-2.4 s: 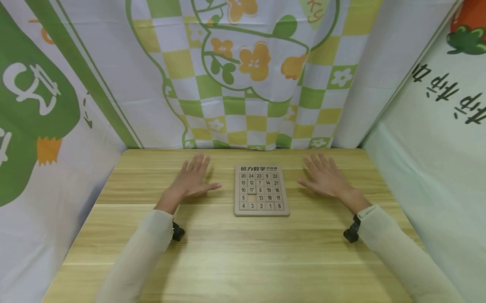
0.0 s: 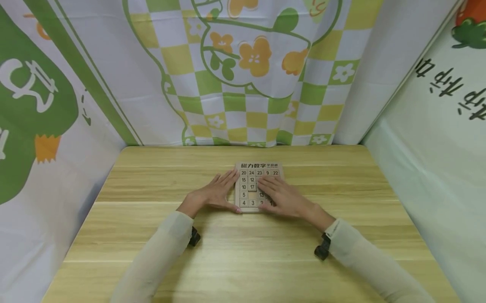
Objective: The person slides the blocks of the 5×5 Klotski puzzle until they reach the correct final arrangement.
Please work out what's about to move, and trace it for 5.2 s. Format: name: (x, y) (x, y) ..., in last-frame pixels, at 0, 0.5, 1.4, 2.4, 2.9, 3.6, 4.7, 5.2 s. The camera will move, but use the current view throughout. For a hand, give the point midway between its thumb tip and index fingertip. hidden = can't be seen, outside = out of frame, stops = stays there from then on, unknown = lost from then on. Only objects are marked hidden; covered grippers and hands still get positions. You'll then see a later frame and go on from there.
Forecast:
right hand: (261, 193) (256, 199) (253, 208) (261, 196) (257, 190) (256, 195) (264, 193) (264, 189)

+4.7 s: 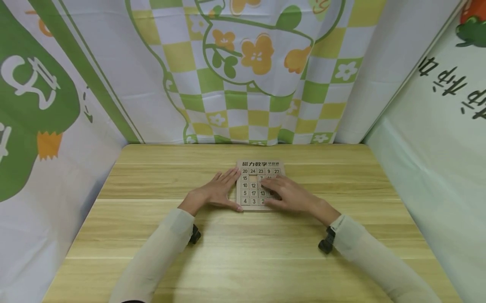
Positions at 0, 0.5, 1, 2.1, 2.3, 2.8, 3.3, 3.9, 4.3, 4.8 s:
right hand: (265, 191) (265, 188) (257, 188) (275, 182) (277, 183) (276, 191) (268, 196) (266, 195) (265, 188) (266, 187)

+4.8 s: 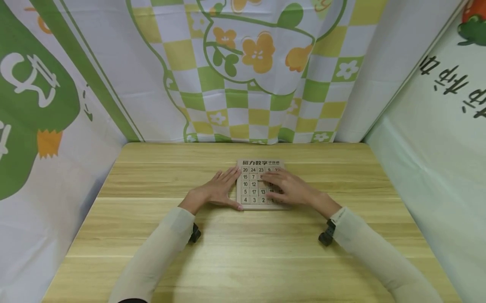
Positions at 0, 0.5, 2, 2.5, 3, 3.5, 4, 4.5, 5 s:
right hand: (267, 185) (273, 186) (269, 202) (268, 199) unknown

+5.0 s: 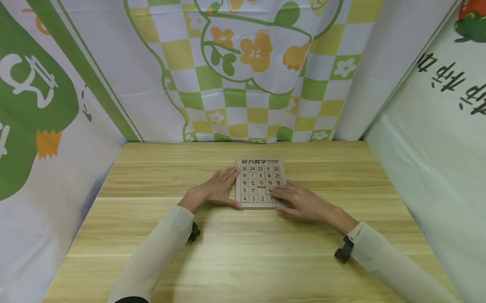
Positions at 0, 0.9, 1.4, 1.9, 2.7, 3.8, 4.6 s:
right hand: (277, 200) (268, 201) (270, 197) (276, 192) (275, 192) (275, 193) (274, 183)

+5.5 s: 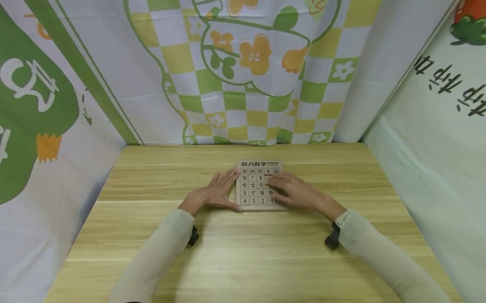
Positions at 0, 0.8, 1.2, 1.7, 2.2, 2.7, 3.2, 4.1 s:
right hand: (272, 189) (274, 193) (274, 188) (273, 182) (271, 181) (271, 182) (272, 188) (279, 178)

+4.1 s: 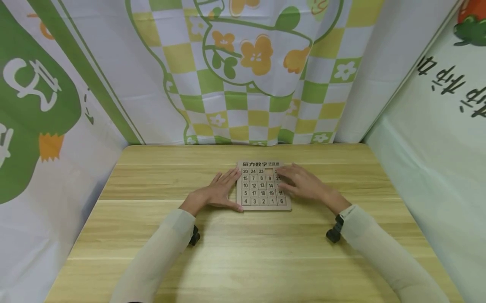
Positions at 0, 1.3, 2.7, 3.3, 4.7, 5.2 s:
right hand: (281, 178) (272, 179) (282, 193) (285, 208) (285, 203) (283, 203)

